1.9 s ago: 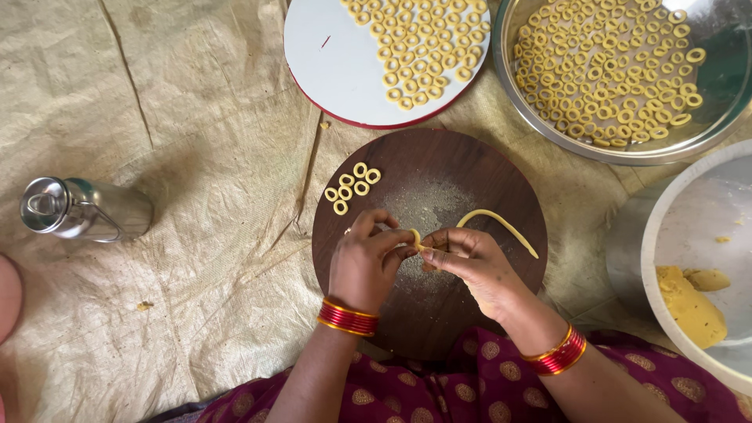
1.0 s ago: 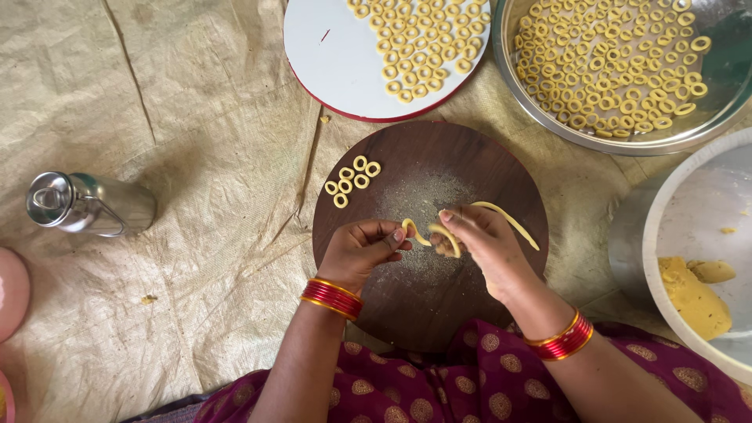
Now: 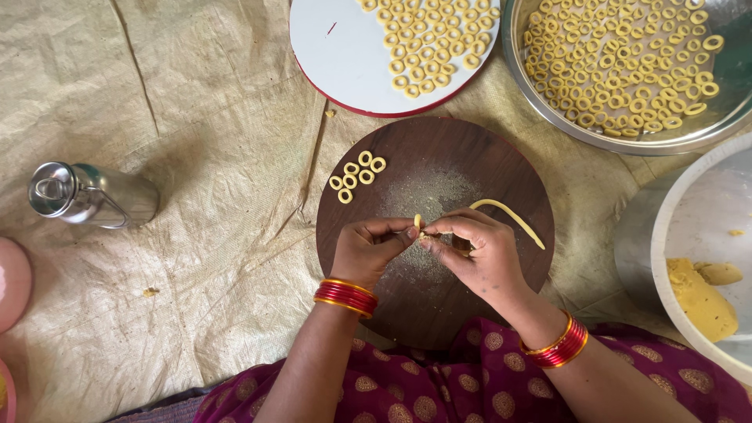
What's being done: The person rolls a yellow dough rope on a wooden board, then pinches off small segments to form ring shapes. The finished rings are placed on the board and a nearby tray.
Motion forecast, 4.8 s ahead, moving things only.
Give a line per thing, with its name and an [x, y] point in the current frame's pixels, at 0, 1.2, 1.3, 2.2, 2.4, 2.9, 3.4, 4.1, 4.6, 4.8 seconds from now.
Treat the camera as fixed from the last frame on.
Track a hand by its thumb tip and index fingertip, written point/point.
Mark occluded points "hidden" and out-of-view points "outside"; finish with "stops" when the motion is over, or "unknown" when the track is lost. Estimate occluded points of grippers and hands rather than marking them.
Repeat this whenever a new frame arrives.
yellow dough rope: [484, 202] [480, 206] [475, 209] [469, 211] [473, 210] [455, 258] [455, 258] [460, 227] [463, 219] [467, 218]
yellow dough ring: [417, 222] [423, 236] [424, 236] [418, 239] [409, 230] [342, 223] [354, 199] stops
left hand: [415, 234]/[415, 224] [415, 238]/[420, 234] [413, 237]/[417, 234] [413, 237]/[414, 234] [407, 239]/[403, 233] [344, 225]/[335, 222] [358, 217]/[354, 201] [359, 213]/[359, 208] [418, 252]/[411, 271] [437, 261]/[434, 289]
right hand: [424, 243]/[427, 229] [437, 237]/[428, 235] [438, 238]/[430, 232] [434, 240]/[427, 230] [440, 230]/[430, 230] [452, 219]/[442, 224] [453, 220]/[443, 225] [482, 282]/[479, 284] [463, 302]/[471, 297] [436, 289]/[441, 292]

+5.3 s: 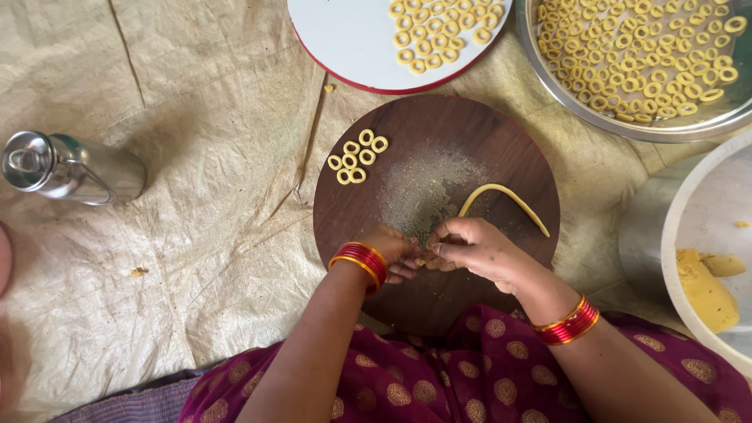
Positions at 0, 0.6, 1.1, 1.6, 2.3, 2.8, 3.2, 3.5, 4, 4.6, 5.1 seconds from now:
yellow dough rope: [475, 195] [476, 197] [478, 194] [486, 190] [447, 206] [466, 213] [470, 216] [520, 199] [525, 201] [473, 213] [469, 216]
yellow dough ring: hidden hidden hidden hidden hidden hidden hidden hidden [437, 194] [414, 199] [398, 205]
left hand: [423, 244]/[419, 254] [412, 251]/[412, 251] [418, 233]/[416, 238] [427, 226]/[430, 231] [411, 202]/[417, 196] [416, 194]/[419, 186] [419, 201]/[420, 186] [422, 204]/[421, 189] [423, 207]/[424, 193] [411, 206]/[408, 199] [401, 213]/[391, 214]
right hand: [435, 250]/[429, 249] [439, 249]/[425, 233] [440, 232]/[431, 220] [444, 216]/[437, 199] [444, 213]/[440, 199] [437, 217]/[434, 199] [437, 215]/[433, 202] [439, 214]/[433, 205] [444, 213]/[437, 208] [472, 193]/[465, 192] [469, 195]/[463, 195]

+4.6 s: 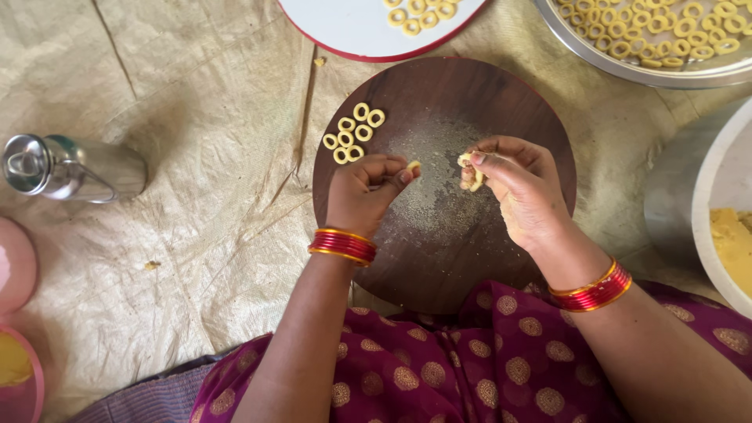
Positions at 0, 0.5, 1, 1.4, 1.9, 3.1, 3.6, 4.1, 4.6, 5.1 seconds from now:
yellow dough rope: [476, 179] [473, 182] [475, 181] [475, 181] [474, 181] [508, 169] [475, 179] [455, 172] [451, 166] [444, 185]
yellow dough ring: [412, 168] [399, 176] [329, 175] [323, 168] [330, 176] stops
left hand: [413, 176]/[410, 169] [406, 184]/[396, 186] [329, 165]/[324, 178] [326, 170]/[322, 172] [317, 179]/[320, 169] [411, 176]/[408, 153] [414, 189]/[416, 185] [424, 202]/[425, 200] [421, 191]/[429, 195] [408, 180]/[422, 175]
right hand: [476, 157]/[469, 156] [473, 160]/[467, 160] [473, 158]/[468, 159] [473, 157]/[467, 158] [471, 159]/[465, 158] [434, 205]/[436, 181] [448, 190]/[444, 169] [452, 179]/[449, 166] [454, 174]/[451, 158] [450, 187]/[443, 171]

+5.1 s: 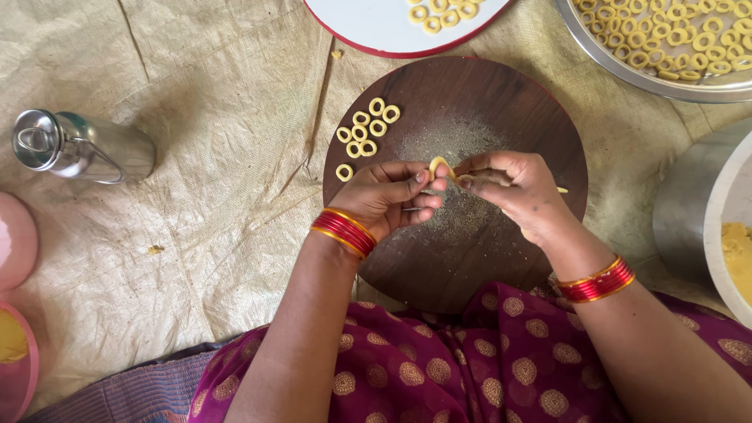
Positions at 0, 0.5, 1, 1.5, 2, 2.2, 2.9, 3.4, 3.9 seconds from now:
yellow dough rope: [461, 182] [452, 179] [460, 182] [477, 191] [521, 171] [519, 172] [493, 185] [491, 189] [488, 191]
left hand: [425, 175]/[439, 172] [436, 169]/[440, 156] [443, 175]/[440, 156] [440, 176]/[440, 170] [439, 177]/[439, 162] [436, 175]/[440, 166] [441, 182]/[444, 175] [436, 176]/[446, 169] [435, 185]/[442, 172]
right hand: [466, 185]/[459, 169] [456, 190]/[450, 174] [460, 184]/[449, 176] [469, 179]/[462, 185] [527, 132]/[519, 129] [525, 134]/[515, 130] [492, 159]/[478, 156] [488, 163]/[476, 161] [484, 170]/[472, 165]

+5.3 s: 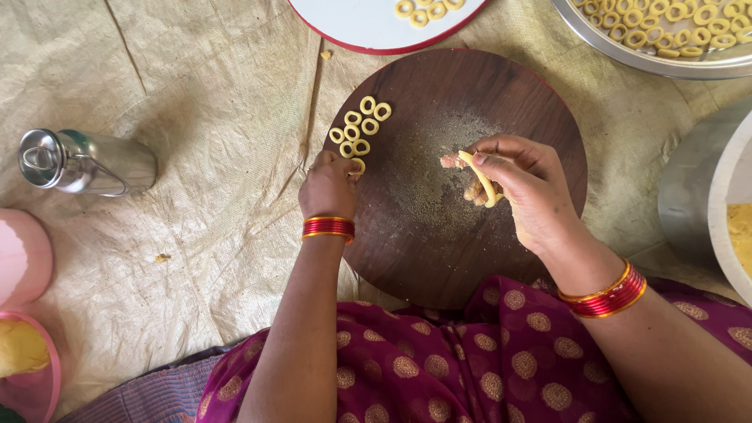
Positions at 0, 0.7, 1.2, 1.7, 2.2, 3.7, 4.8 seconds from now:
yellow dough rope: [486, 186] [487, 186] [486, 186] [471, 193] [458, 201] [478, 148] [467, 171]
left hand: [355, 180]/[358, 171] [328, 175]/[323, 165] [324, 170]/[316, 153] [412, 180]/[398, 163] [442, 181]/[435, 159] [453, 198]/[461, 195] [413, 171]/[415, 173]
right hand: [479, 157]/[469, 158] [478, 157]/[467, 159] [479, 156]/[467, 157] [456, 175]/[448, 170] [459, 162]/[441, 167] [485, 156]/[480, 138] [481, 183]/[470, 144]

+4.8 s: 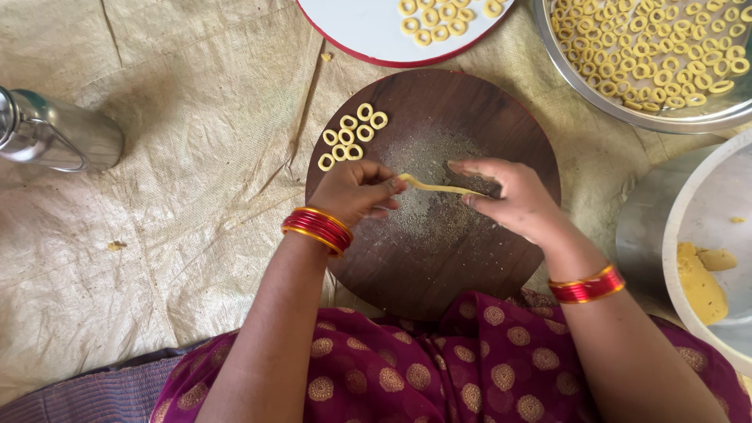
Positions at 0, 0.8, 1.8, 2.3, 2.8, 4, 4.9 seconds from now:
yellow dough rope: [449, 189] [471, 190] [473, 166] [477, 205] [474, 203] [482, 216] [486, 201]
left hand: [399, 183]/[399, 185] [406, 219]/[397, 221] [361, 180]/[351, 182] [355, 174]/[346, 175] [350, 163]/[338, 169] [338, 163]/[329, 166] [337, 160]/[324, 170]
right hand: [461, 202]/[453, 164] [519, 173]/[508, 165] [407, 166]/[420, 104] [417, 250]/[418, 188] [397, 240]/[401, 183] [446, 216]/[453, 165] [465, 181]/[473, 133]

